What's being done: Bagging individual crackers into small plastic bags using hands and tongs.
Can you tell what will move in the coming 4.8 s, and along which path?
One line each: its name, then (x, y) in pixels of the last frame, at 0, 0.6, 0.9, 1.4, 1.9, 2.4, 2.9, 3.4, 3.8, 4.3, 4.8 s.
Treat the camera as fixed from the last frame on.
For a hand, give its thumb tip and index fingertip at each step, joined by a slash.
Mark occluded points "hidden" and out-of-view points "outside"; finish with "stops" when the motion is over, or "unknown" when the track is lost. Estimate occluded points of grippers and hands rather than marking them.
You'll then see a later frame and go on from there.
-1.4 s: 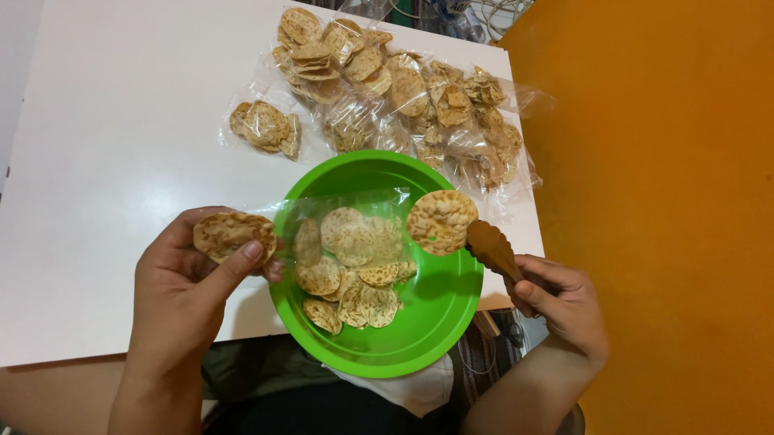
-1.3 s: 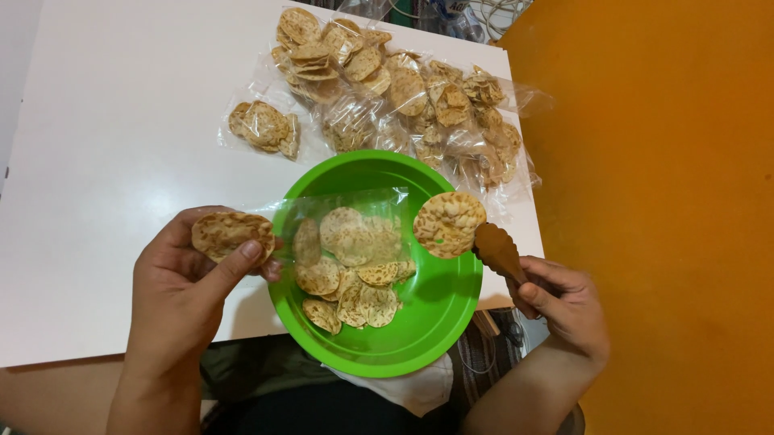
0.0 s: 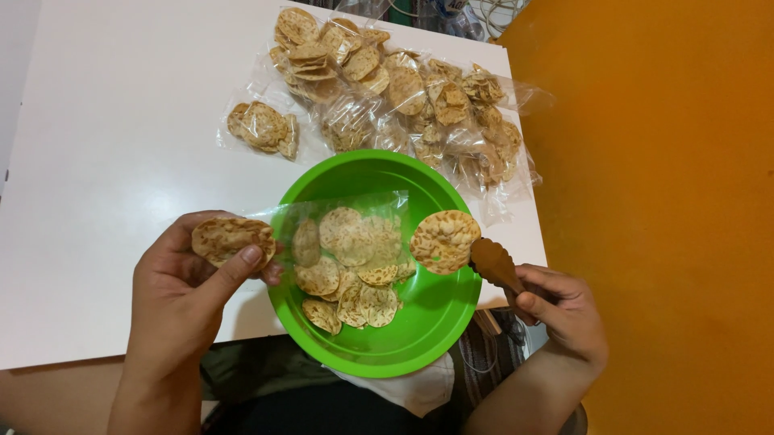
metal tongs: (508, 278) (505, 280) (498, 280) (508, 277) (506, 278) (498, 278) (479, 282) (443, 285) (433, 295) (432, 260) (409, 269)
clear plastic bag with crackers: (266, 238) (268, 241) (274, 245) (266, 241) (268, 242) (273, 245) (291, 254) (332, 267) (343, 283) (257, 226) (259, 227)
round cracker: (445, 242) (442, 245) (432, 245) (447, 239) (444, 240) (433, 241) (404, 255) (361, 269) (329, 280) (226, 231) (232, 235)
left hand: (251, 258)/(239, 224) (255, 261)/(242, 223) (262, 264)/(248, 227) (252, 262)/(239, 225) (255, 263)/(242, 224) (262, 264)/(249, 229) (281, 273)/(270, 236) (328, 284)/(332, 244) (343, 307)/(338, 266) (234, 241)/(228, 202) (241, 244)/(230, 207)
right hand: (524, 301)/(511, 273) (522, 303)/(511, 272) (513, 302)/(502, 274) (523, 300)/(511, 271) (521, 300)/(509, 272) (512, 299)/(499, 271) (493, 306)/(485, 279) (461, 311)/(450, 284) (449, 321)/(439, 286) (441, 284)/(446, 251) (418, 296)/(423, 260)

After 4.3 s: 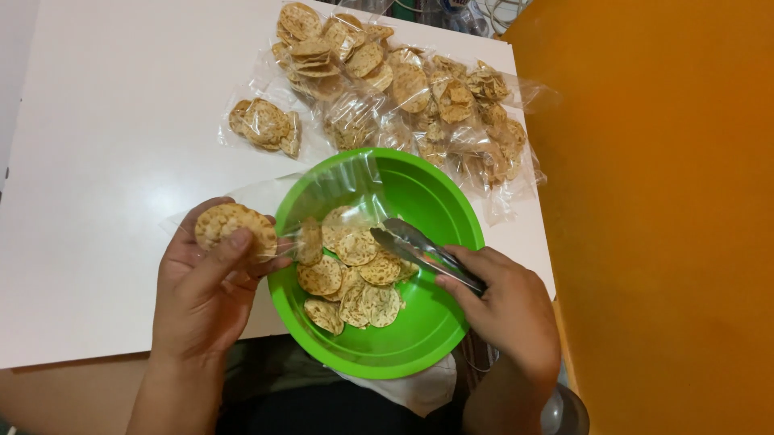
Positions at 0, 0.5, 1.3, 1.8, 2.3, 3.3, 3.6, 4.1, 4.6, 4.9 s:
metal tongs: (435, 259) (412, 267) (503, 263) (498, 282) (452, 287) (419, 242) (413, 249) (412, 255) (524, 241) (503, 265)
clear plastic bag with crackers: (260, 224) (263, 225) (269, 240) (278, 240) (334, 269) (295, 246) (293, 246) (288, 240) (284, 239) (293, 245)
round cracker: (230, 228) (236, 232) (243, 239) (254, 242) (305, 263) (251, 247) (246, 247) (240, 240) (232, 240) (242, 242)
round cracker: hidden hidden (434, 225) (419, 255) (367, 273) (305, 251) (300, 248) (294, 243) (285, 242) (296, 249)
round cracker: hidden hidden hidden hidden hidden hidden hidden hidden (461, 199) (422, 231)
left hand: (238, 239)/(231, 199) (245, 242)/(234, 205) (250, 256)/(246, 212) (261, 249)/(263, 210) (320, 285)/(323, 237) (281, 267)/(271, 222) (277, 264)/(266, 222) (269, 258)/(259, 217) (259, 255)/(252, 214) (270, 264)/(263, 218)
right hand: (444, 283)/(449, 250) (421, 294)/(426, 258) (514, 296)/(514, 263) (503, 311)/(497, 276) (466, 314)/(458, 280) (422, 257)/(424, 240) (424, 267)/(423, 244) (422, 276)/(422, 247) (533, 279)/(540, 247) (509, 296)/(510, 262)

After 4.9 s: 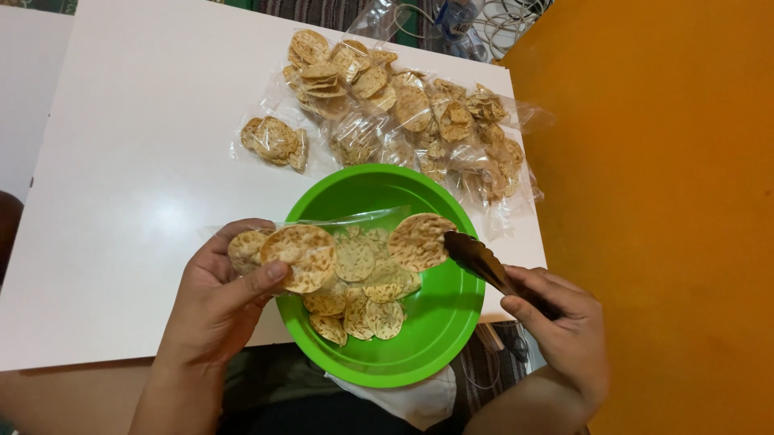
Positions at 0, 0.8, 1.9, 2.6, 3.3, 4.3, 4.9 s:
metal tongs: (499, 275) (471, 279) (510, 255) (534, 246) (395, 292) (464, 253) (451, 275)
clear plastic bag with crackers: (296, 254) (312, 263) (349, 268) (339, 273) (273, 235) (277, 243) (229, 193)
round cracker: (299, 257) (315, 266) (339, 275) (322, 284) (255, 248) (263, 256) (219, 205)
round cracker: (421, 242) (385, 248) (373, 255) (358, 256) (288, 221) (299, 232) (241, 177)
round cracker: hidden hidden hidden hidden hidden (392, 213) (392, 229)
left hand: (274, 271)/(268, 227) (289, 281)/(282, 234) (341, 291)/(331, 241) (322, 293)/(316, 243) (238, 245)/(240, 217) (252, 259)/(243, 226) (213, 203)/(192, 181)
right hand: (505, 306)/(506, 273) (477, 309)/(478, 273) (437, 282)/(459, 213) (580, 291)/(497, 197) (404, 323)/(411, 283) (468, 281)/(475, 250) (450, 305)/(458, 265)

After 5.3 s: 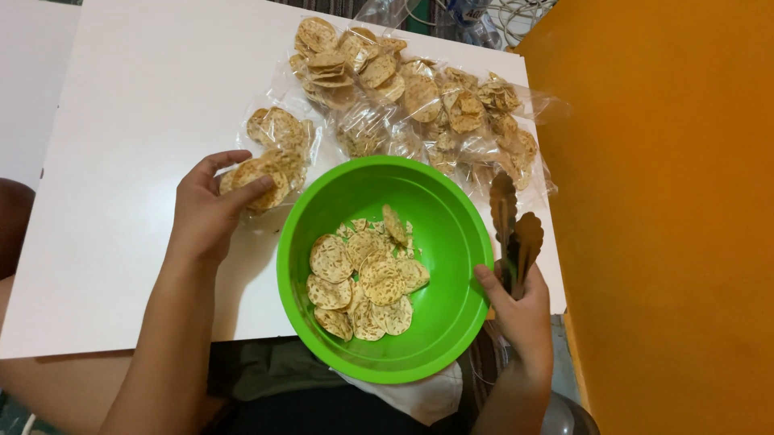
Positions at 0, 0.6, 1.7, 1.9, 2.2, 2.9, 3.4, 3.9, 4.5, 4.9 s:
metal tongs: (514, 248) (530, 248) (549, 303) (458, 289) (474, 274) (467, 280) (462, 282) (517, 278) (538, 274) (535, 278)
clear plastic bag with crackers: (266, 178) (298, 163) stops
empty clear plastic bag: hidden (480, 264) (484, 306) (411, 306) (420, 292) (401, 290) (405, 318) (418, 283) (419, 271) (421, 273)
empty clear plastic bag: hidden hidden hidden hidden hidden hidden hidden (398, 297) (253, 212) (280, 212)
left hand: (263, 185)/(248, 157) (248, 206)/(239, 178) (346, 260)/(321, 238) (414, 365)/(409, 304) (382, 293)/(389, 278) (388, 298)/(401, 288) (398, 324)/(420, 302) (375, 292)/(389, 279) (235, 209)/(236, 200) (288, 212)/(266, 179)
right hand: (482, 274)/(494, 266) (493, 259)/(508, 231) (486, 308)/(499, 256) (416, 311)/(427, 249) (430, 292)/(434, 243) (417, 300)/(433, 239) (417, 319)/(420, 251) (457, 285)/(473, 236) (483, 275)/(504, 227) (477, 278)/(497, 229)

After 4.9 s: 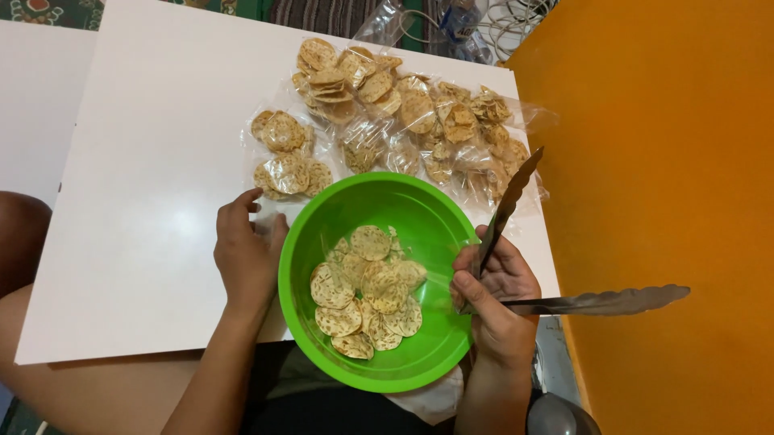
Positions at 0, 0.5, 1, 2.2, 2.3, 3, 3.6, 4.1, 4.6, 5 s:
metal tongs: (518, 277) (511, 278) (504, 287) (523, 285) (520, 286) (465, 342) (444, 339) (444, 332) (428, 337) (430, 346)
empty clear plastic bag: (409, 275) (403, 252) (390, 297) (385, 289) (385, 293) (383, 352) (375, 325) (375, 314) (364, 336) (365, 347)
left hand: (280, 221)/(258, 190) (275, 232)/(263, 209) (340, 289)/(347, 266) (301, 273)/(317, 267) (311, 278)/(302, 235) (375, 371)/(377, 341) (365, 343)/(337, 355) (361, 335)/(339, 331) (359, 337)/(353, 319) (359, 343)/(359, 323)
right hand: (462, 278)/(480, 231) (454, 284)/(475, 232) (445, 307)/(457, 246) (471, 288)/(489, 242) (464, 292)/(482, 245) (397, 347)/(407, 292) (387, 333)/(406, 284) (387, 333)/(415, 275) (381, 345)/(393, 297) (383, 364)/(386, 309)

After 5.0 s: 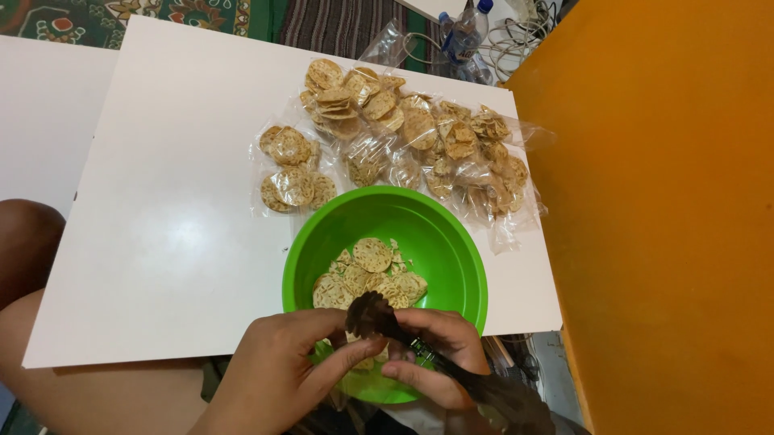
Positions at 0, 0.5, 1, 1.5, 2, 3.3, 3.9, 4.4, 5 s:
metal tongs: (433, 359) (436, 370) (474, 358) (488, 361) (501, 333) (497, 319) (479, 317) (477, 310) (431, 283)
empty clear plastic bag: (369, 359) (363, 369) (370, 353) (378, 353) (389, 310) (376, 290) (363, 278) (319, 272) (267, 259)
left hand: (362, 354)/(363, 335) (343, 369)/(368, 316) (329, 359)/(325, 350) (323, 347)/(322, 328) (214, 317)/(308, 225) (324, 278)/(337, 279) (367, 282)/(397, 262) (318, 261)/(341, 251) (262, 250)/(280, 232)
right hand: (386, 377)/(390, 321) (392, 411)/(373, 354) (421, 387)/(419, 318) (435, 394)/(435, 319) (435, 359)/(449, 284) (435, 337)/(446, 271) (414, 342)/(421, 276) (439, 336)/(432, 274) (435, 312)/(448, 274)

